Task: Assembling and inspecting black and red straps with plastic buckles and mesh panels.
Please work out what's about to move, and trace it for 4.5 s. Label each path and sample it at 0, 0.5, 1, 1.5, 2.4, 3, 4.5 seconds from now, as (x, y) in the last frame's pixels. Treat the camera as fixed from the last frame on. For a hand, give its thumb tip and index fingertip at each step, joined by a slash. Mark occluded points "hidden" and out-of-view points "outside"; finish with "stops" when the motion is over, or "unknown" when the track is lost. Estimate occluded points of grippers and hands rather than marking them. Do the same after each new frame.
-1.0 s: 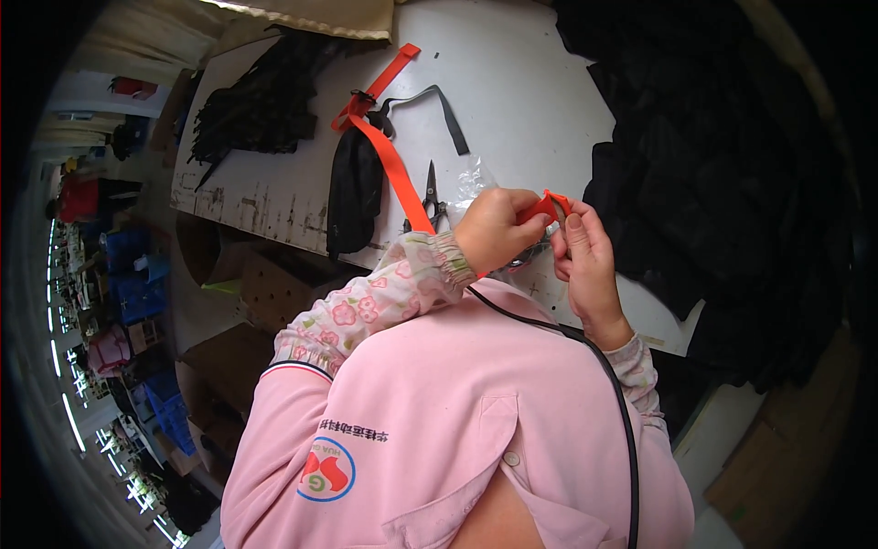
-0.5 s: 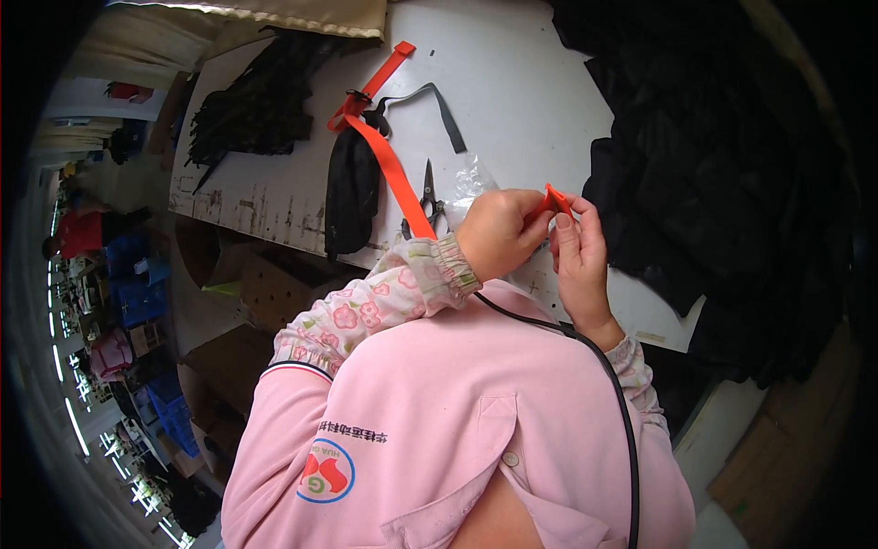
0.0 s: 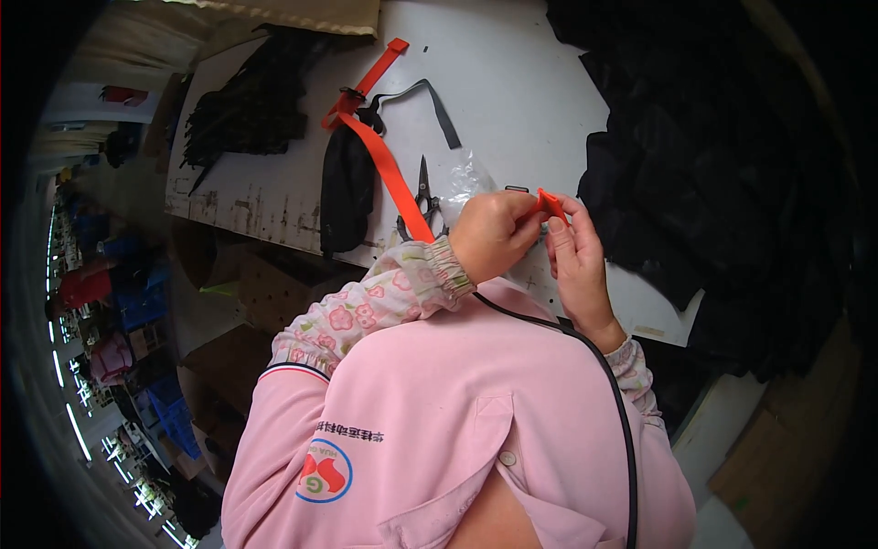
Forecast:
red webbing strap: (549, 205) (548, 205) (544, 205) (534, 201) (530, 212) (520, 216) (514, 201)
small metal cutter blade: hidden hidden hidden (563, 215) (577, 190) (569, 187) (538, 222)
left hand: (538, 218)/(537, 214) (534, 219)/(534, 214) (528, 216)/(532, 210) (532, 211)/(522, 213) (528, 222)/(536, 225) (522, 234)/(523, 232) (515, 210)/(523, 211)
right hand: (557, 219)/(548, 200) (555, 227)/(545, 200) (553, 232)/(544, 198) (531, 227)/(562, 199) (563, 201)/(556, 205) (552, 198)/(546, 204) (538, 229)/(535, 204)

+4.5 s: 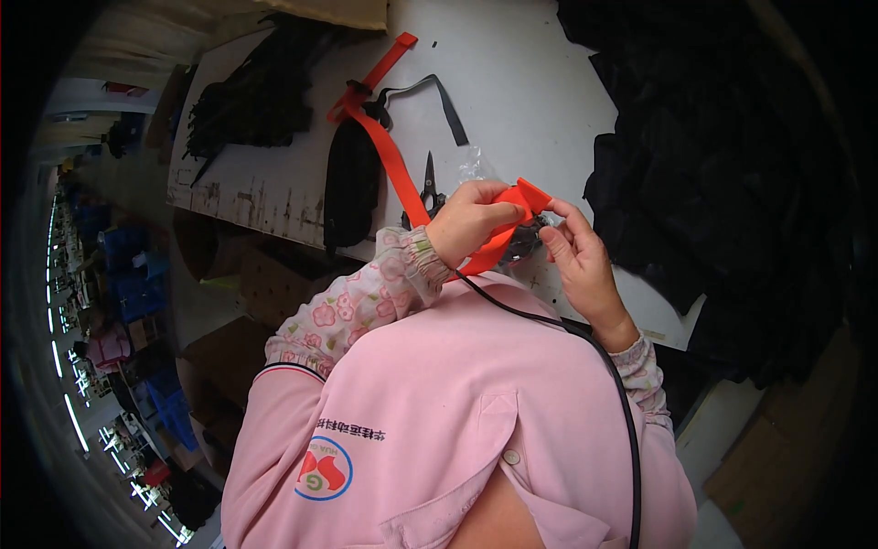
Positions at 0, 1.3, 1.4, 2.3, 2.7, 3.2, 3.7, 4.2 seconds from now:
red webbing strap: (523, 200) (530, 217) (536, 220) (523, 196) (527, 205) (534, 206) (533, 206) (519, 198)
small metal cutter blade: (546, 222) (568, 218) (579, 210) (556, 221) (552, 227) (554, 225) (555, 229) (552, 236)
left hand: (523, 210)/(531, 211) (538, 229)/(537, 229) (538, 231)/(537, 234) (522, 209)/(523, 212) (529, 218)/(530, 217) (531, 222)/(530, 213) (531, 222)/(530, 214) (524, 213)/(522, 215)
right hand: (547, 230)/(544, 204) (546, 214)/(552, 221) (556, 209)/(557, 224) (564, 225)/(546, 205) (553, 229)/(540, 212) (553, 229)/(543, 212) (554, 233)/(541, 211) (554, 246)/(543, 218)

